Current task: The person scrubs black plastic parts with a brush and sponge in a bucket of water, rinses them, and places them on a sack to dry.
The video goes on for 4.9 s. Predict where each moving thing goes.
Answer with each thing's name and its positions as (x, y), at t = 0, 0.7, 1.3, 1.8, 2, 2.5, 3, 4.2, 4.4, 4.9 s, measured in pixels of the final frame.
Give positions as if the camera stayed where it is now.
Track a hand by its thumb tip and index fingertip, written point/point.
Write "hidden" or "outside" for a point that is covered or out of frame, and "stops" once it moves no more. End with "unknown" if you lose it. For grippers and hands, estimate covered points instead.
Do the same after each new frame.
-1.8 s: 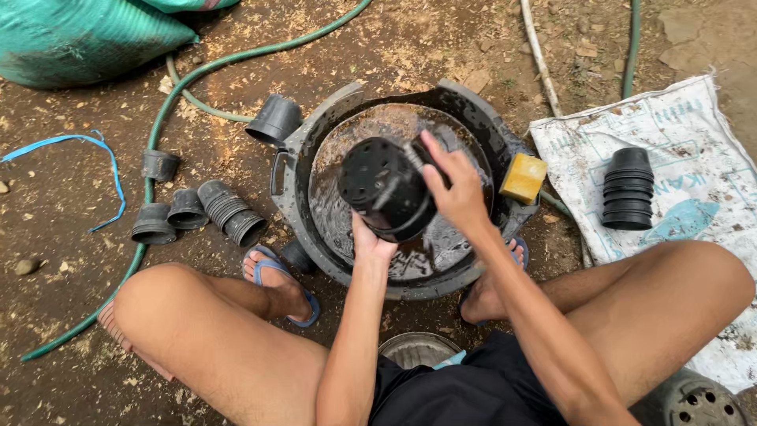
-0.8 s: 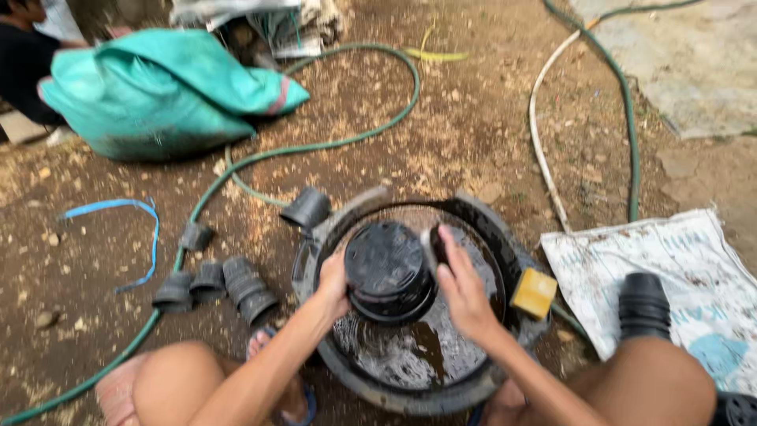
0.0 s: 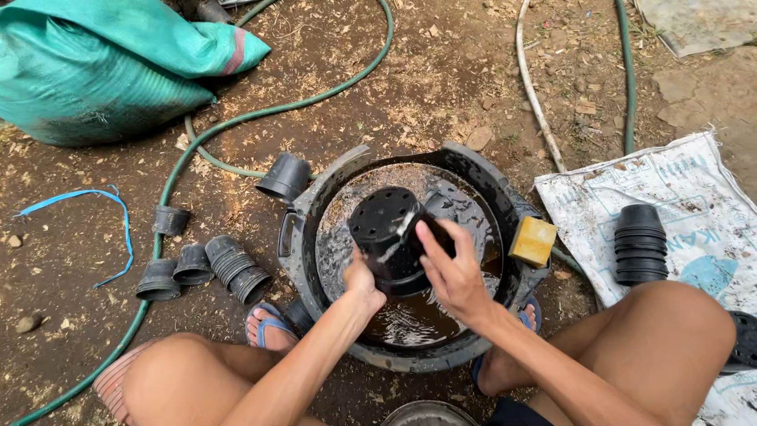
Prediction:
black plastic plant pot: (394, 239) (391, 223) (394, 226) (405, 263) (403, 262) (408, 244) (404, 250) (417, 240) (407, 233) (409, 238)
black scrub brush with white bristles: (433, 233) (412, 234) (424, 212) (415, 222) (410, 236) (427, 212) (413, 221) (447, 210) (431, 216) (437, 219)
left hand: (356, 239)/(381, 241) (358, 220)/(350, 226) (379, 225)/(386, 223) (387, 218)/(387, 224) (385, 214)/(388, 217) (378, 209)/(378, 221) (382, 211)/(373, 233) (412, 222)/(402, 221) (394, 208)/(389, 223) (384, 205)/(374, 234)
right hand: (432, 244)/(432, 208) (411, 246)/(403, 219) (419, 234)/(413, 203) (428, 238)/(417, 205) (423, 238)/(413, 204) (426, 235)/(414, 202) (431, 236)/(422, 203) (458, 206)/(455, 188) (430, 239)/(424, 210) (442, 236)/(441, 202)

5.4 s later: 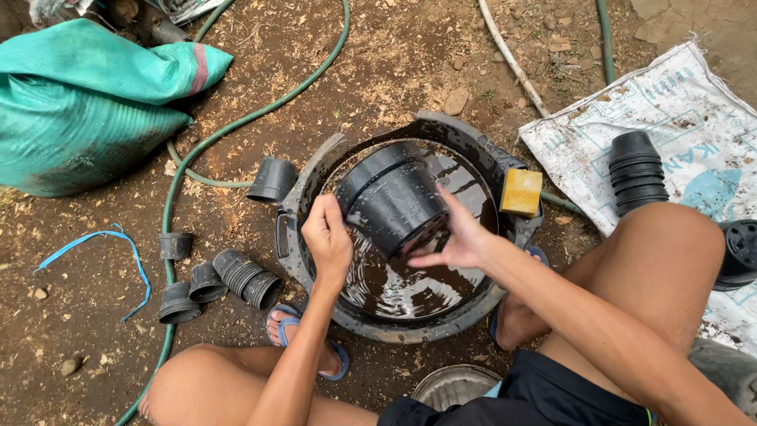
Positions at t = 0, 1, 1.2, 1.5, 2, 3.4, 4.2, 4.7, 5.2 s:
black plastic plant pot: (393, 199) (385, 227) (386, 232) (374, 209) (369, 192) (406, 238) (401, 206) (393, 229) (390, 234)
black scrub brush with white bristles: (435, 222) (398, 220) (413, 200) (420, 182) (406, 178) (406, 181) (443, 168) (407, 183) (408, 187)
left hand: (332, 199)/(336, 210) (353, 204)/(348, 230) (332, 199)/(338, 235) (308, 212)/(340, 207) (331, 211)/(356, 196) (388, 215)/(380, 227) (354, 216)/(359, 207) (343, 207)/(346, 242) (326, 213)/(334, 245)
right hand: (439, 193)/(416, 216) (400, 229)/(391, 194) (416, 197)/(405, 175) (429, 184)/(424, 162) (415, 196)/(411, 162) (410, 195)/(394, 161) (443, 171)/(441, 148) (409, 203)/(402, 170) (410, 197)/(402, 170)

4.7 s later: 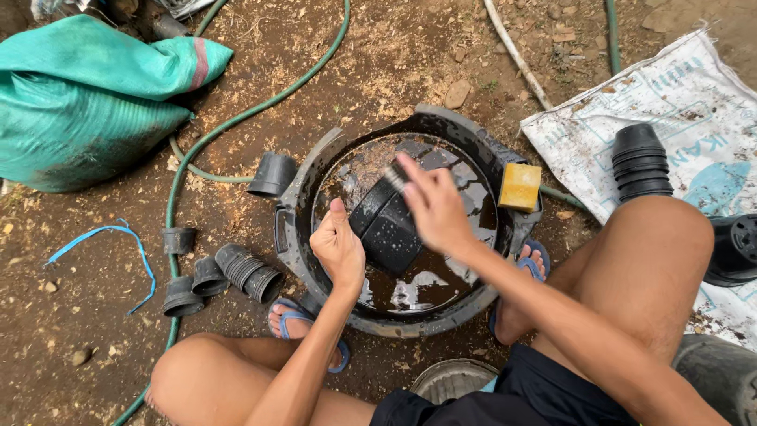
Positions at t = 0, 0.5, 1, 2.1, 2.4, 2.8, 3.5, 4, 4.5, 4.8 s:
black plastic plant pot: (388, 226) (386, 232) (388, 208) (358, 194) (367, 210) (378, 233) (355, 224) (374, 222) (362, 220) (372, 220)
black scrub brush with white bristles: (401, 180) (403, 184) (430, 173) (395, 177) (400, 193) (402, 212) (393, 222) (396, 186) (415, 194) (405, 187)
left hand: (338, 205)/(342, 240) (322, 211)/(331, 243) (343, 207)/(355, 202) (320, 217)/(343, 205) (328, 208)/(343, 208) (334, 218)/(346, 223) (315, 211)/(329, 216) (327, 212)/(338, 217) (317, 209)/(331, 211) (323, 211)/(334, 213)
right hand: (403, 200)/(396, 167) (405, 194)/(396, 167) (431, 177)/(428, 147) (398, 205)/(395, 167) (404, 206)/(395, 174) (400, 216)/(387, 186) (399, 224)/(385, 196) (400, 217)/(389, 187) stops

